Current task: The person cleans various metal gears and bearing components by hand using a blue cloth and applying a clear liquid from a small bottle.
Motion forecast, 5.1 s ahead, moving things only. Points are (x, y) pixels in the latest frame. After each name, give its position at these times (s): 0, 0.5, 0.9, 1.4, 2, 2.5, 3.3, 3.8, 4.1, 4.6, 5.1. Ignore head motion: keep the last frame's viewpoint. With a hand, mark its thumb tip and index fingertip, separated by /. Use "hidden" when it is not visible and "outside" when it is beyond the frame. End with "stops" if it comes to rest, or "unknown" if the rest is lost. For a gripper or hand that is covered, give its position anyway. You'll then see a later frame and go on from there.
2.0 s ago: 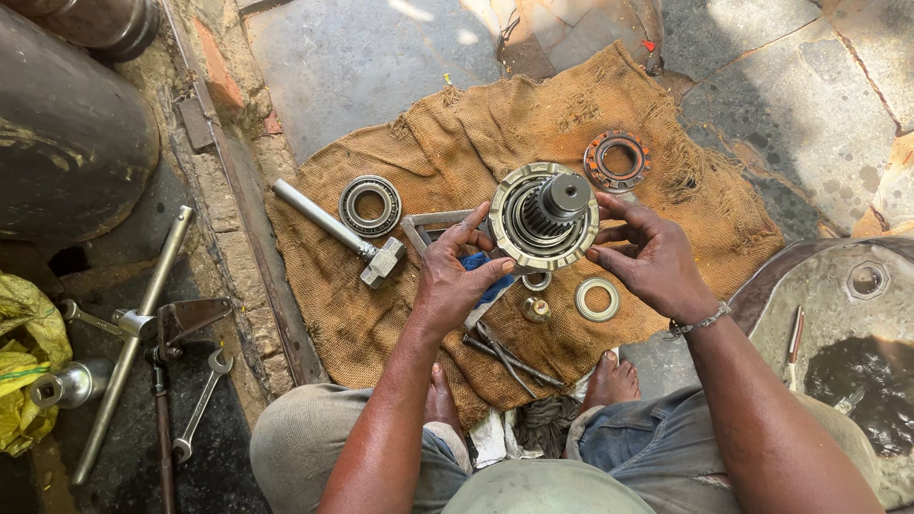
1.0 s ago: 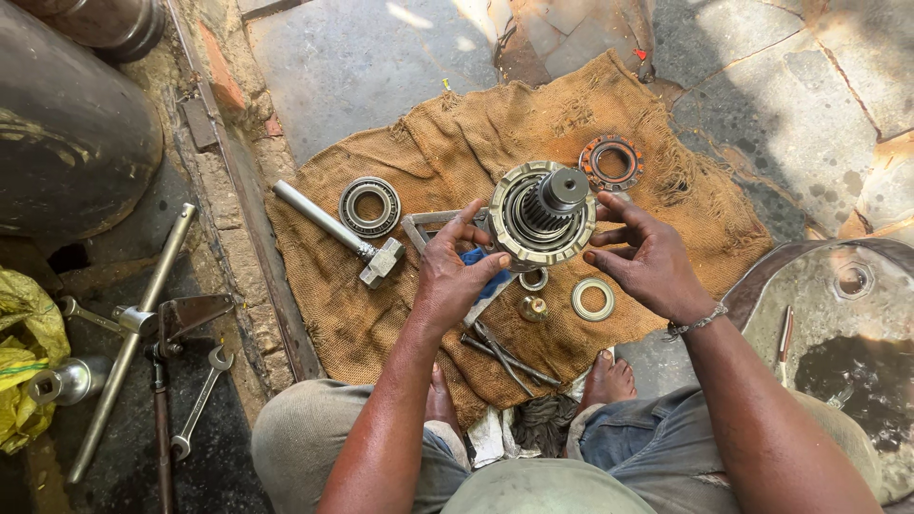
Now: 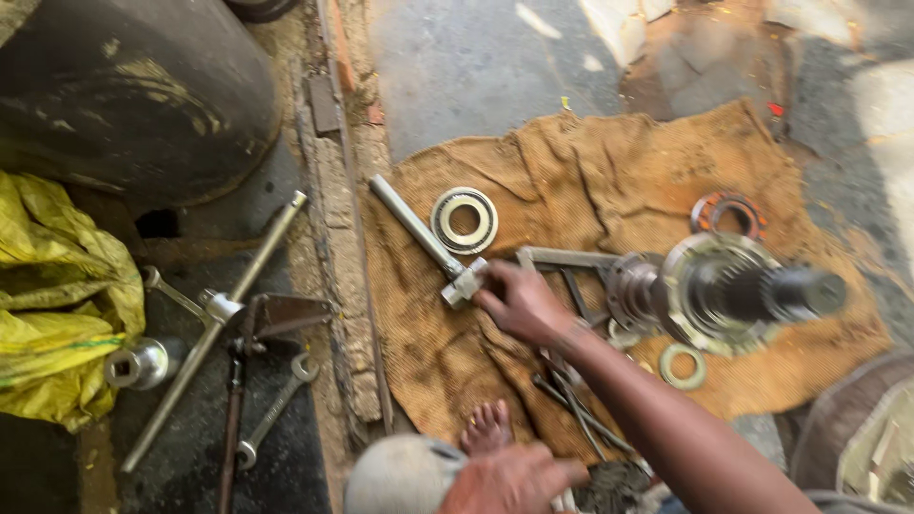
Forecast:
steel bearing outer ring: (464, 220) (447, 220) (452, 221) (447, 225) (547, 311) (594, 465) (597, 419) (634, 440) (608, 444) outside (694, 445)
tapered roller bearing cone: (464, 220) (444, 219) (449, 220) (445, 225) (552, 322) (612, 486) (670, 387) (676, 401) stops
blue cloth: hidden hidden hidden hidden (481, 399) outside (579, 472) (602, 483) (579, 489) (685, 506) (649, 417)
left hand: (539, 477)/(549, 440) (494, 443)/(487, 399) (489, 359)/(478, 332) (489, 419)/(474, 401) (521, 382)/(486, 351) (590, 485)/(585, 463) (602, 437)/(589, 420) (625, 431)/(614, 422) (591, 430)/(585, 405) (675, 483)/(717, 468) (648, 407)/(673, 390)
right hand: (478, 297)/(483, 280) (453, 212)/(456, 193) (464, 208)/(467, 189) (454, 216)/(455, 205) (568, 318)/(567, 279) (614, 482)/(598, 433) (681, 395)/(687, 394) (708, 363)/(722, 373) (650, 426)/(647, 420) outside (704, 503)/(715, 486)

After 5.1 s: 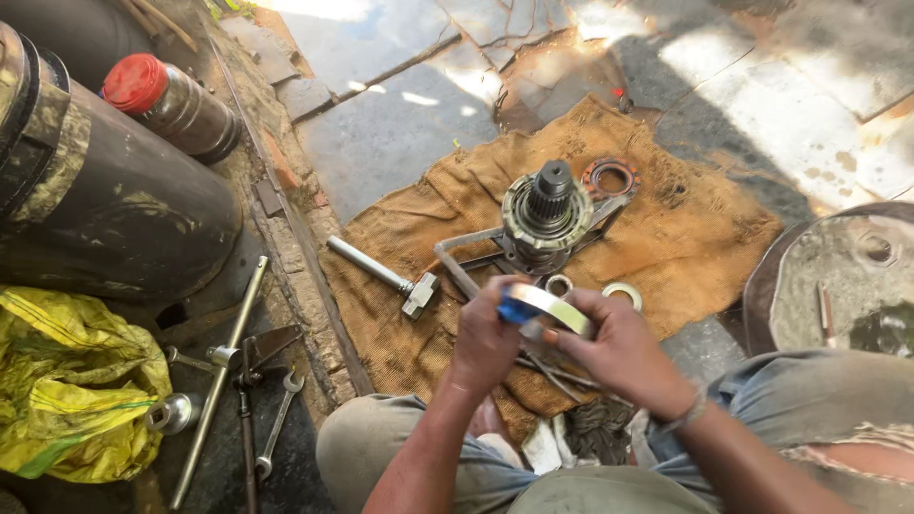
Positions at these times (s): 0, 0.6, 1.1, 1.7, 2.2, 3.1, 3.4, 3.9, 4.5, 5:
steel bearing outer ring: (547, 314) (557, 299) (555, 303) (558, 275) (620, 256) (610, 276) (604, 275) (595, 284) (596, 286) (553, 316)
blue cloth: (516, 310) (522, 289) (520, 296) (530, 296) (493, 299) (504, 306) (489, 282) (499, 312) (493, 299) (491, 302)
left hand: (514, 304)/(520, 283) (521, 288)/(503, 257) (528, 301)/(531, 273) (546, 307)/(552, 287) (480, 307)/(477, 307) (498, 316)/(487, 299) (485, 292)/(471, 287) (487, 315)/(471, 303) (491, 293)/(481, 280) (486, 273)/(570, 267)
right hand: (541, 336)/(547, 324) (572, 301)/(580, 304) (574, 292)/(578, 278) (592, 266)/(595, 268) (659, 248)/(651, 251) (647, 269)/(645, 271) (640, 268)/(640, 271) (631, 276)/(629, 278) (630, 277)/(627, 280) (596, 294)/(578, 300)

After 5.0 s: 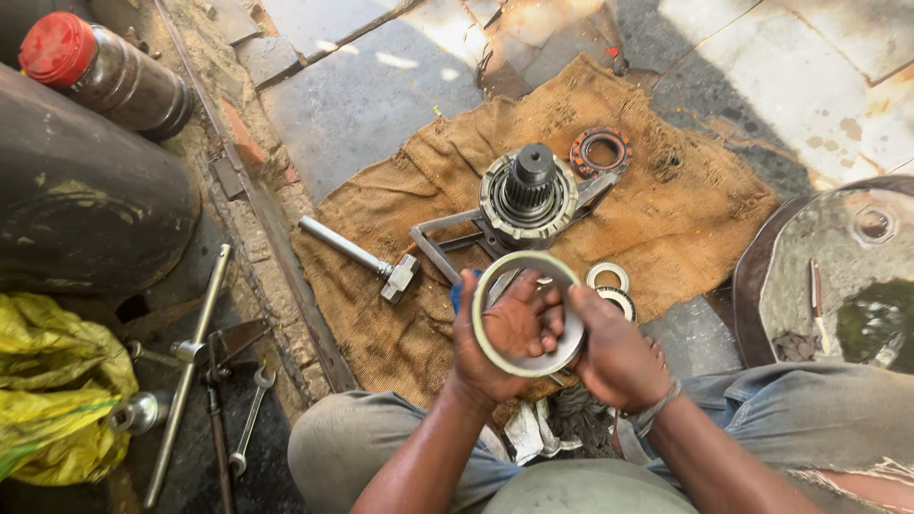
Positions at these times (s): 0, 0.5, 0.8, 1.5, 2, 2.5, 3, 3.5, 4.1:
steel bearing outer ring: (528, 314) (441, 266) (416, 257) (450, 276) (455, 311) (468, 302) (455, 315) (458, 311) (461, 310)
small clear bottle: (545, 289) (545, 289) (545, 289) (564, 292) (526, 281) (520, 283) stops
left hand: (457, 270)/(546, 262) (365, 253)/(435, 208) (332, 251)/(411, 201) (413, 268)/(461, 242) (428, 297)/(462, 243) (425, 297)/(459, 242) stops
right hand: (575, 290)/(556, 295) (595, 265)/(601, 255) (551, 308)/(568, 272) (557, 317)/(564, 282) (550, 305)/(526, 261) stops

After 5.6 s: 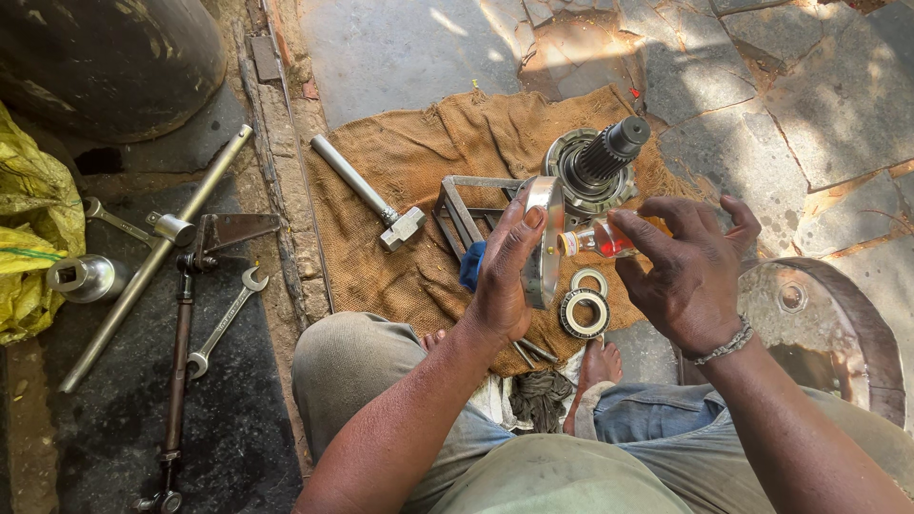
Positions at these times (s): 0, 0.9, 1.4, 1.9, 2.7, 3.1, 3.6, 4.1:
steel bearing outer ring: (541, 243) (547, 239) (534, 237) (517, 231) (562, 227) (569, 241) (571, 241) (562, 244)
small clear bottle: (600, 238) (598, 244) (609, 250) (566, 290) stops
left hand: (531, 217)/(538, 186) (547, 238)/(539, 166) (527, 227)/(530, 172) (493, 212)/(513, 181) (549, 215)/(560, 182) (566, 226)/(567, 180) (560, 223)/(561, 180) (551, 221)/(552, 179)
right hand: (621, 264)/(613, 218) (617, 270)/(608, 224) (595, 273)/(614, 236) (553, 291)/(565, 282) (599, 296)/(590, 263) (560, 332)/(539, 281) (548, 360)/(536, 283) (545, 356)/(557, 285)

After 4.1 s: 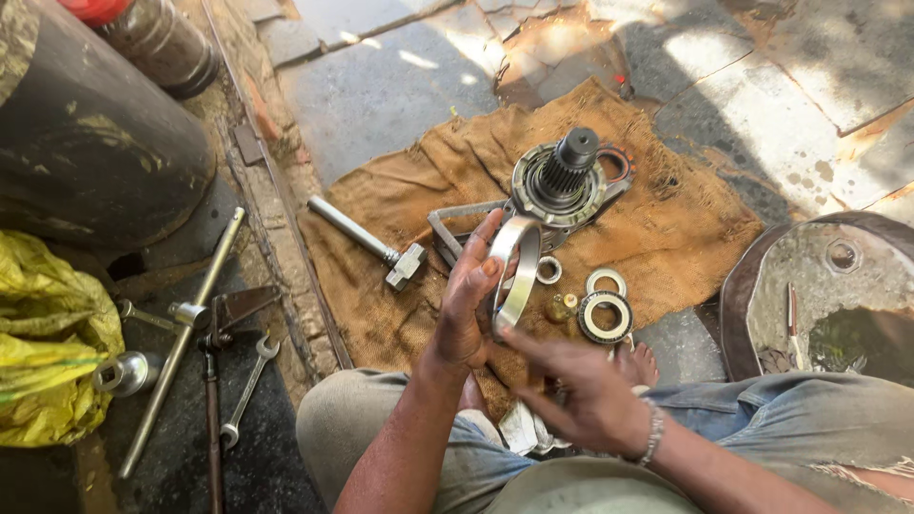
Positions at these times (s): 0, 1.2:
steel bearing outer ring: (514, 278) (513, 258)
left hand: (486, 266)/(502, 213) (462, 254)/(522, 257)
right hand: (523, 386)/(517, 318) (596, 278)/(620, 219)

